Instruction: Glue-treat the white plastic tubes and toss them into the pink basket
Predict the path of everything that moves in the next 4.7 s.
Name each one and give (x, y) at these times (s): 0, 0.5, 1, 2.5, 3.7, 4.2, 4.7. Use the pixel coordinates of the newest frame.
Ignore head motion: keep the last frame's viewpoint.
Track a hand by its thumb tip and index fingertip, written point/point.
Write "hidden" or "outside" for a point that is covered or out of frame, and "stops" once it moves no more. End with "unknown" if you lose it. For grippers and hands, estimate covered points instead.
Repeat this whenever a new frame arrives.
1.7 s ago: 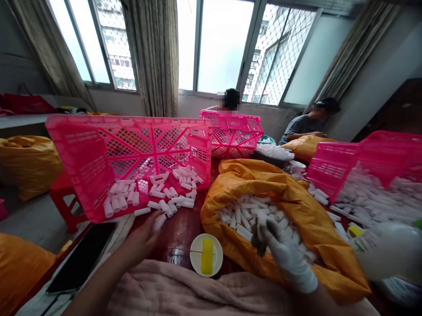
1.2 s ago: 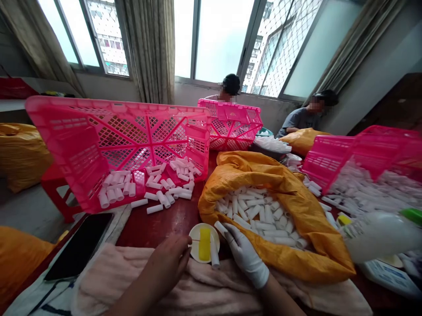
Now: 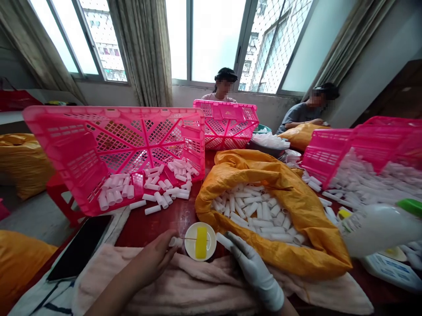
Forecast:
white plastic tube: (176, 242) (174, 235) (178, 238) (197, 252) hidden hidden hidden
slim white plastic tube: (224, 241) (213, 230) (202, 233) (204, 248) hidden hidden hidden
white plastic tube: (153, 210) (153, 210) (153, 210) (153, 210) (158, 209) (169, 224) (184, 236)
left hand: (174, 248)/(179, 236) (172, 238)/(174, 237) (177, 241)/(176, 241) (197, 258)/(193, 254) (158, 216)/(161, 214) (171, 226)/(168, 232) (185, 239)/(182, 241)
right hand: (230, 245)/(224, 235) (217, 233)/(214, 222) (211, 235)/(203, 229) (213, 247)/(205, 240) unknown

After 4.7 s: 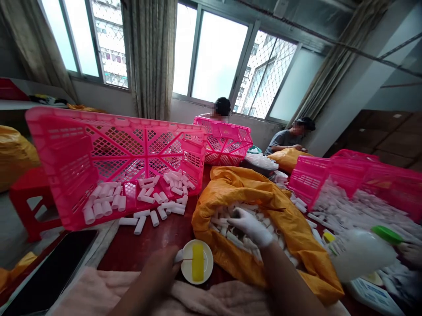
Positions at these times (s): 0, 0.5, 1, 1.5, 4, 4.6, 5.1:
slim white plastic tube: (224, 221) (201, 253) (199, 262) (196, 277) hidden hidden hidden
white plastic tube: (140, 225) (140, 225) (140, 225) (140, 225) (179, 253) stops
slim white plastic tube: hidden hidden hidden hidden (201, 252) (199, 266) (197, 276)
left hand: (181, 260)/(177, 262) (180, 261)/(179, 261) (179, 260)/(177, 261) (182, 259)/(177, 261) (180, 259)/(179, 254) stops
right hand: (229, 219)/(231, 223) (209, 257)/(201, 254) (210, 264)/(203, 258) (205, 288)/(198, 289) (208, 253)/(200, 250) (210, 269)/(203, 266) (206, 288)/(201, 290)

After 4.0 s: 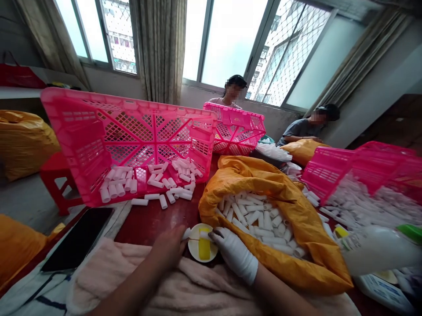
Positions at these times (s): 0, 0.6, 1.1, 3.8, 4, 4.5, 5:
slim white plastic tube: (206, 235) (204, 247) (202, 255) hidden hidden hidden hidden
white plastic tube: (140, 202) (140, 202) (140, 202) (186, 235) stops
slim white plastic tube: hidden hidden hidden (206, 235) (206, 236) (205, 250) (201, 256)
right hand: (213, 236)/(206, 233) (215, 250)/(208, 248) (210, 267)/(205, 267) (214, 235)/(207, 233) (217, 242)/(209, 235) (216, 254)/(208, 248) (213, 262)/(206, 256)

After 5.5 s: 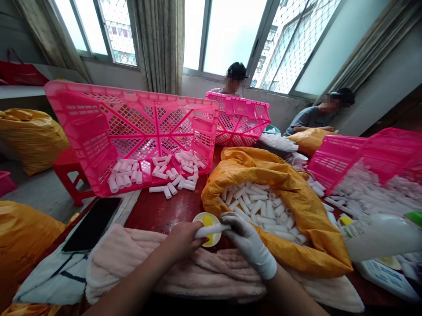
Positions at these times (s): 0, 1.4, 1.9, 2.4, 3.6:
white plastic tube: (157, 189) (165, 196) (187, 223) stops
slim white plastic tube: hidden hidden (233, 195) hidden (206, 239)
left hand: (205, 239)/(201, 237) (165, 200)/(167, 188) (189, 227)/(186, 228) (190, 225)/(186, 226) (190, 223)/(186, 224)
right hand: (225, 230)/(223, 222) (267, 228)/(263, 222) (238, 190)/(238, 191) unknown

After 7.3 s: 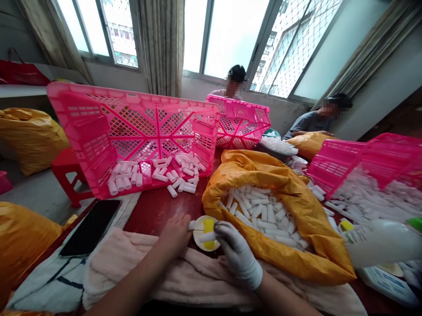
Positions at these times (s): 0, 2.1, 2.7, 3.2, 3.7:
white plastic tube: (172, 191) (187, 228) (189, 227) stops
slim white plastic tube: hidden (237, 197) (210, 227) (209, 237) (207, 244)
right hand: (219, 238)/(213, 230) (234, 205)/(233, 201) (220, 232)/(213, 225) (220, 245)/(211, 237) (212, 254)/(207, 254)

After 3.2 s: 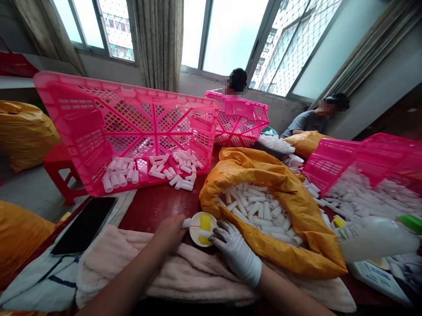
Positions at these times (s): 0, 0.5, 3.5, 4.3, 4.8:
white plastic tube: hidden hidden (180, 218) (186, 225) (188, 225)
slim white plastic tube: hidden hidden (221, 211) (207, 222) (205, 237)
left hand: (185, 227)/(184, 228) (186, 225)/(183, 227) (178, 221)/(178, 221) (184, 228)/(184, 228) (186, 228)/(185, 228)
right hand: (216, 242)/(208, 234) (208, 251)/(203, 251) (225, 216)/(222, 219) (216, 226)/(208, 221) (216, 243)/(206, 235)

